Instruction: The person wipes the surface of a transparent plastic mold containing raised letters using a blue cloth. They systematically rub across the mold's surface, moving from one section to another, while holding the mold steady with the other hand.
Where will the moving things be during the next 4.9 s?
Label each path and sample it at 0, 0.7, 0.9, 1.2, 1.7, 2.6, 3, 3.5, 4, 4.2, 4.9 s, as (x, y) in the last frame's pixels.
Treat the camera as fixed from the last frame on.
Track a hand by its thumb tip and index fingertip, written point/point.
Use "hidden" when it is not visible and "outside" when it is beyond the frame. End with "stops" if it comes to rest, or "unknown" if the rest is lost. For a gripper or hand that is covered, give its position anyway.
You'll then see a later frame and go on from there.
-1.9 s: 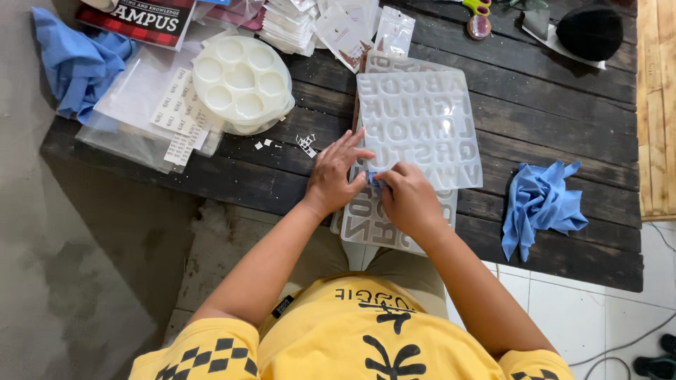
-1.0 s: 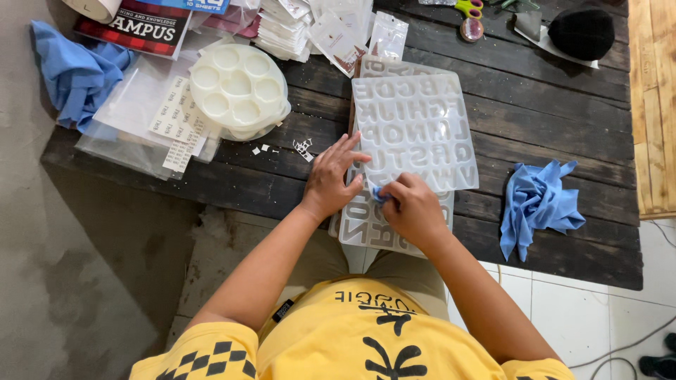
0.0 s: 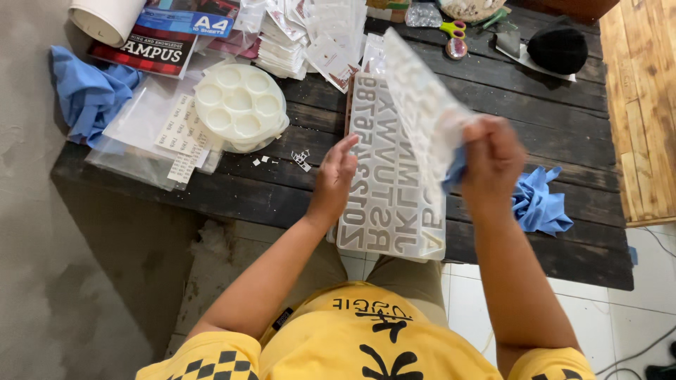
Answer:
translucent bubble-letter alphabet mold: (425, 116) (383, 183) (379, 188) stops
small blue cloth: (455, 169) (463, 236) (450, 267) (473, 249) (409, 135) (415, 129) (425, 133) (407, 142) (430, 134) (408, 136) (407, 144)
left hand: (355, 160)/(360, 138) (349, 138)/(338, 107) (354, 153)/(358, 122) (357, 157)/(363, 130) (397, 187)/(399, 150) stops
right hand: (456, 128)/(453, 129) (471, 206)/(467, 211) (439, 232)/(436, 240) (458, 234)/(451, 233) (411, 136)/(416, 124) (419, 130)/(417, 122) (432, 144)/(428, 139) (416, 145)/(411, 140) (436, 137)/(435, 132) (421, 136)/(418, 129) (419, 157)/(411, 156)

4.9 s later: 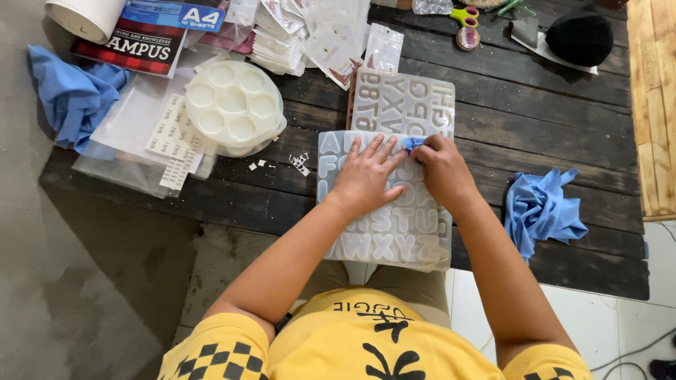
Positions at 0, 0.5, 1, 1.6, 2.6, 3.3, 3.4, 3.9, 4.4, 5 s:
small blue cloth: (412, 145) (425, 145) (405, 142) (429, 131) (408, 138) (433, 133) (450, 133) (428, 142) (434, 142) (424, 144)
left hand: (402, 191)/(405, 153) (405, 192)/(405, 154) (402, 193)/(404, 153) (404, 192)/(404, 154) (404, 192)/(405, 153) (401, 193)/(404, 150) (393, 181)/(396, 144) (344, 151)/(322, 119) (341, 152)/(327, 120) (341, 153)/(329, 121)
right hand: (424, 158)/(416, 158) (438, 160)/(428, 157) (421, 151)/(416, 137) (448, 138)/(444, 123) (430, 136)/(424, 129) (442, 145)/(442, 139) (453, 144)/(450, 128) (433, 150)/(436, 143) (439, 152)/(435, 144) (427, 159)/(430, 149)

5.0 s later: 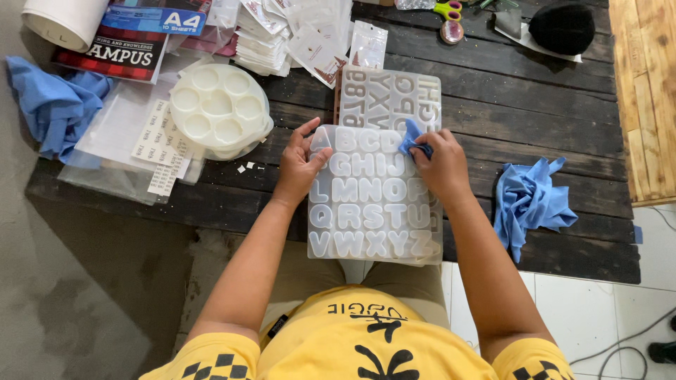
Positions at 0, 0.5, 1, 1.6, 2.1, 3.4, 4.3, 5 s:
small blue cloth: (412, 138) (414, 141) (378, 132) (391, 131) (402, 135) (394, 126) (396, 132) (388, 139)
right hand: (415, 153)/(417, 143) (420, 153)/(422, 145) (387, 147)/(383, 143) (395, 147)/(400, 146) (411, 144)/(402, 141) (410, 141)/(405, 130) (398, 139)/(403, 143) (398, 167)/(388, 158)

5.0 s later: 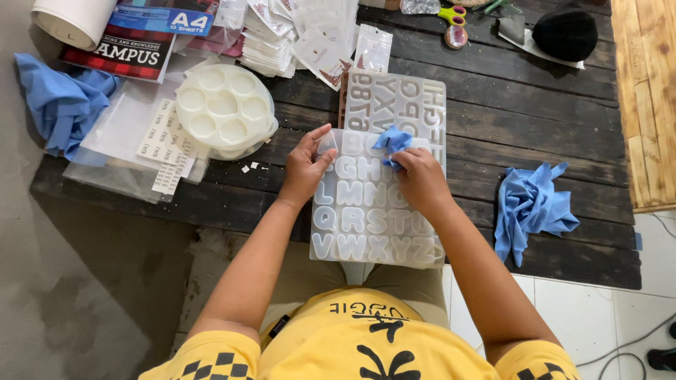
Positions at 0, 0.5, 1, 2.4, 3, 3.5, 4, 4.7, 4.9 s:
small blue cloth: (392, 142) (421, 129) (386, 142) (380, 130) (381, 127) (387, 128) (380, 115) (399, 130) (400, 135)
right hand: (402, 171)/(392, 161) (432, 147)/(429, 116) (390, 152)/(387, 129) (377, 148)/(371, 140) (383, 156)/(376, 158) (392, 141)/(382, 139) (385, 139)/(375, 138) (392, 154)/(391, 150) (396, 156)/(397, 151)

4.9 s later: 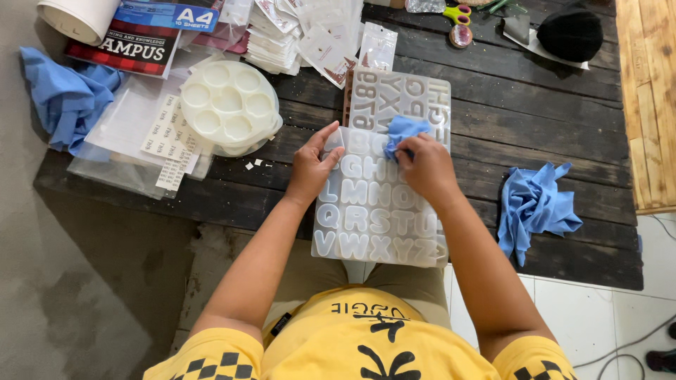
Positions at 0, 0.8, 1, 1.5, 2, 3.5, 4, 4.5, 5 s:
translucent bubble-letter alphabet mold: (378, 196) (390, 200) stops
small blue cloth: (405, 133) (400, 121) (400, 119) (394, 130) (391, 120) (376, 118) (378, 129) (389, 130) (401, 133)
left hand: (341, 150)/(336, 122) (360, 150)/(356, 125) (357, 150)/(350, 126) (358, 150)/(349, 125) (358, 151)/(350, 125) (357, 150)/(347, 123) stops
right hand: (400, 154)/(401, 149) (389, 147)/(392, 146) (389, 151)/(392, 151) (394, 156)/(393, 150) (387, 147)/(380, 144) (370, 146)/(369, 149) (373, 160)/(372, 160) (390, 164)/(386, 161) (405, 155)/(401, 154)

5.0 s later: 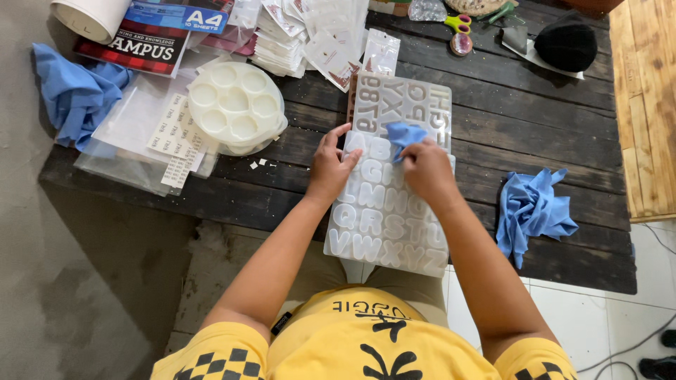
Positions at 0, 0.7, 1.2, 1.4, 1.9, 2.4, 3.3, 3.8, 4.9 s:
small blue cloth: (404, 137) (379, 125) (377, 128) (358, 131) (358, 130) (361, 132) (347, 117) (363, 108) (361, 130)
left hand: (360, 154)/(349, 126) (341, 151)/(338, 139) (339, 152)/(337, 140) (336, 155)/(336, 141) (341, 157)/(338, 140) (343, 158)/(338, 140) (345, 161)/(336, 143) (343, 160)/(335, 144) (344, 150)/(337, 140)
right hand: (406, 159)/(402, 158) (371, 149)/(365, 143) (374, 154)/(369, 149) (358, 160)/(352, 155) (358, 159)/(356, 156) (369, 153)/(371, 153) (354, 147)/(348, 146) (373, 133)/(367, 130) (367, 161)/(364, 155)

